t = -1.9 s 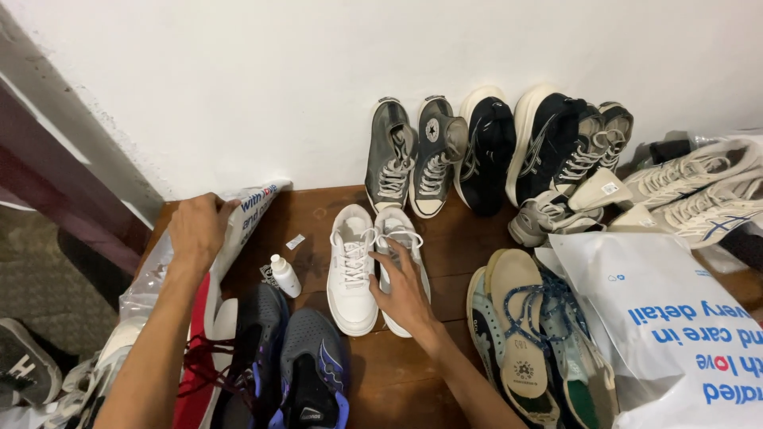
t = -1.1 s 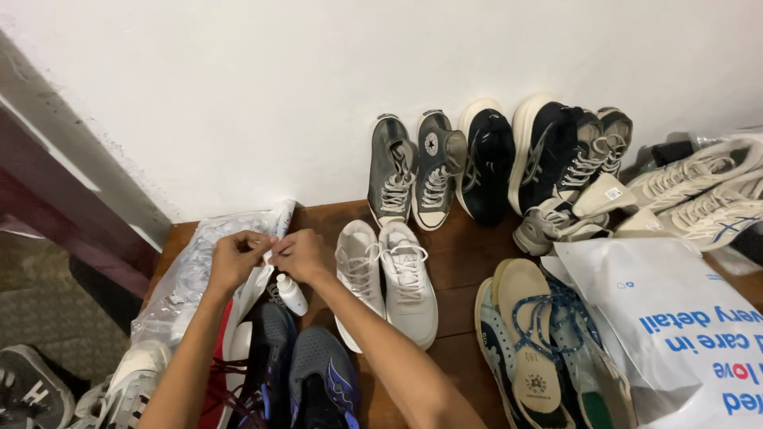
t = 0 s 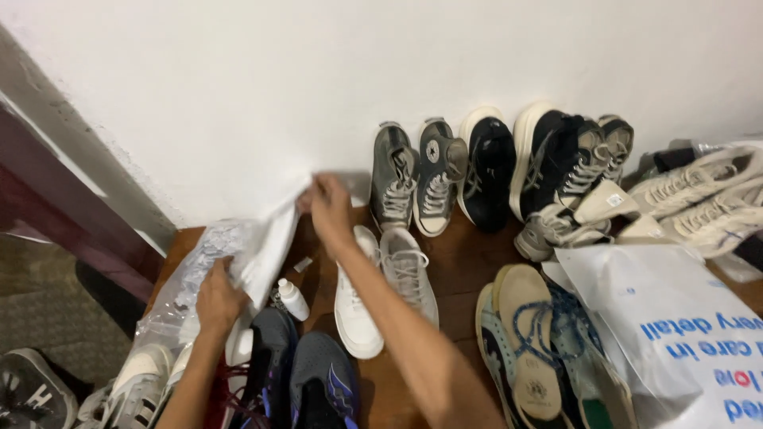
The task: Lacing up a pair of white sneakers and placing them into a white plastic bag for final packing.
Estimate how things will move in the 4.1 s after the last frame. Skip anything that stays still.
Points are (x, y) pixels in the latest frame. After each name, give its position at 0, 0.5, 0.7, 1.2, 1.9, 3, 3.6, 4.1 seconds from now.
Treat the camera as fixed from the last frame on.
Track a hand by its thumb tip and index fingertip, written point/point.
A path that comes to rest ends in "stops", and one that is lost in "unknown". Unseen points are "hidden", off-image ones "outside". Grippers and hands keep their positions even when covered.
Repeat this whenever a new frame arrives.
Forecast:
white printed plastic bag: (269, 248) (347, 224) (398, 247) (435, 303) (460, 265) (479, 296) stops
clear bag of silica gel packets: (193, 280) (193, 280) (193, 280) (193, 280) (193, 280) (215, 267) (220, 266) (221, 266)
left hand: (248, 283)/(231, 261) (313, 277)/(278, 200) (378, 312)/(360, 229) (333, 255)/(336, 278) (379, 316)/(388, 306) (202, 308)/(195, 299) (194, 304)/(200, 306) (198, 297)/(192, 293)
right hand: (310, 184)/(302, 183) (410, 147)/(400, 144) (434, 160)/(423, 159) (460, 238)/(464, 214) (606, 223)/(604, 216) (559, 292)/(552, 269) (567, 292)/(549, 274) (566, 293)/(547, 276)

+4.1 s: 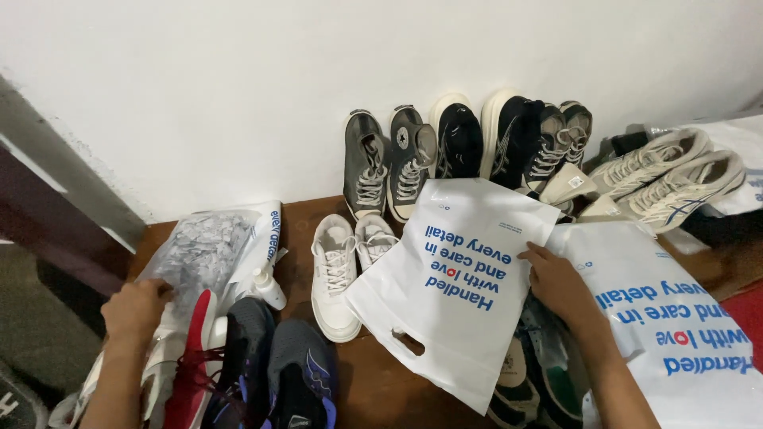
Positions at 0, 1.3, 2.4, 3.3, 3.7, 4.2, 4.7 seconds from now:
white printed plastic bag: (455, 281) (463, 277) (463, 277) (463, 277) (463, 277) (462, 281) (465, 262)
left hand: (174, 292)/(167, 288) (352, 232)/(354, 225) (354, 243)/(336, 258) (362, 245)/(340, 254) (356, 240)/(344, 232) (398, 346)/(392, 330) (426, 379)/(413, 339)
right hand: (535, 271)/(518, 256) (372, 224)/(368, 218) (379, 229)/(376, 230) (369, 231)/(386, 253) (365, 241)/(379, 251) (406, 259)/(403, 250) (416, 304)/(445, 308)

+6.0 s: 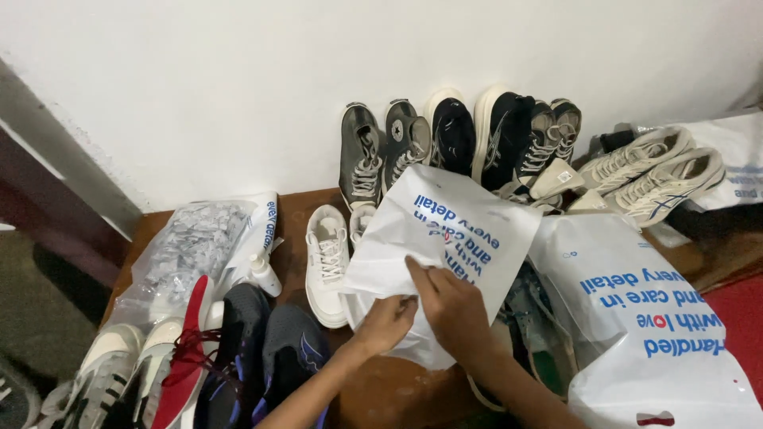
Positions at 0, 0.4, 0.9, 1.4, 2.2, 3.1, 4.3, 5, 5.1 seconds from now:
white printed plastic bag: (439, 253) (385, 281) (368, 273) (376, 270) (241, 253) (194, 250) (293, 255) (339, 261) (335, 264)
pair of white sneakers: (334, 260) (334, 260) (334, 260) (334, 260) (366, 283) (362, 282) (401, 239) (461, 234) (447, 232)
left hand: (413, 303)/(422, 307) (435, 308)/(439, 302) (442, 392)/(440, 356) (362, 328)/(365, 281) (79, 171)/(71, 222) (10, 193)/(35, 217) (179, 197)/(194, 201) (418, 365)/(384, 315) (407, 296)/(386, 264)
right hand: (422, 282)/(411, 258) (368, 365)/(348, 363) (396, 343)/(383, 319) (431, 295)/(414, 277) (390, 263)/(378, 252) (344, 260)/(374, 254) (404, 231)/(405, 225) (488, 233)/(490, 237) (479, 239)/(485, 241)

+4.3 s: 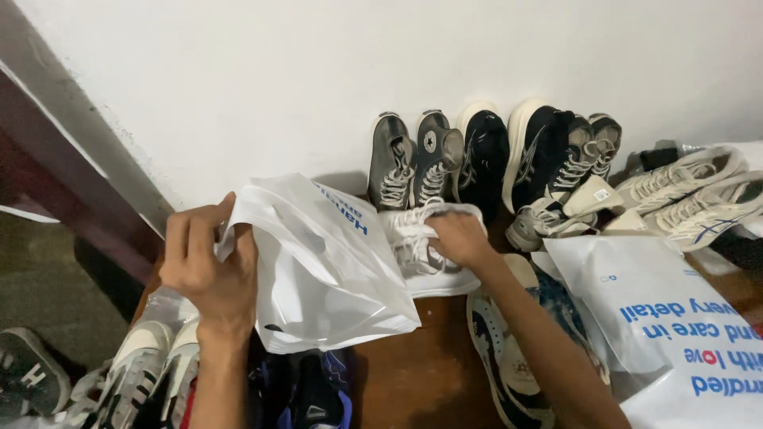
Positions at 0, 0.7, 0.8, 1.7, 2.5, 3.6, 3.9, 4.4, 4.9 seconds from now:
white printed plastic bag: (324, 265) (364, 270) (361, 273) (351, 264) (367, 281) (365, 262) (356, 268) (375, 258) (372, 261)
pair of white sneakers: (429, 250) (495, 249) (481, 247) (462, 274) (496, 284) (505, 358) (491, 369) (493, 359) (489, 357)
left hand: (218, 203)/(233, 208) (446, 382)/(409, 327) (436, 311)/(413, 276) (433, 388)/(416, 320) (394, 304)/(395, 309) (412, 333)/(411, 309) (423, 293)/(415, 295) (405, 326)/(409, 302) (381, 357)/(378, 333)
right hand: (430, 241)/(430, 235) (519, 247)/(520, 252) (509, 253)/(515, 255) (493, 298)/(490, 278) (533, 300)/(528, 277) (515, 353)/(511, 345) (511, 371)/(494, 357) (501, 349)/(505, 349) (508, 342)/(517, 349)

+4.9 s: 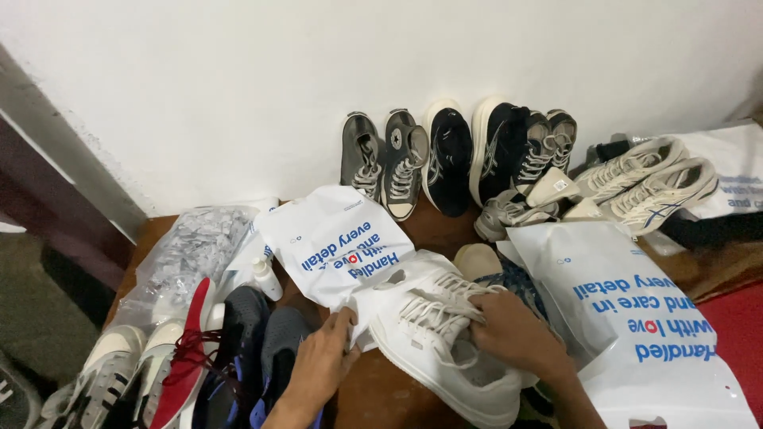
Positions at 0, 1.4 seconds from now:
pair of white sneakers: (448, 336) (432, 342)
left hand: (356, 348)/(353, 325) (359, 332)/(347, 322)
right hand: (474, 327)/(482, 333) (444, 324)/(455, 333)

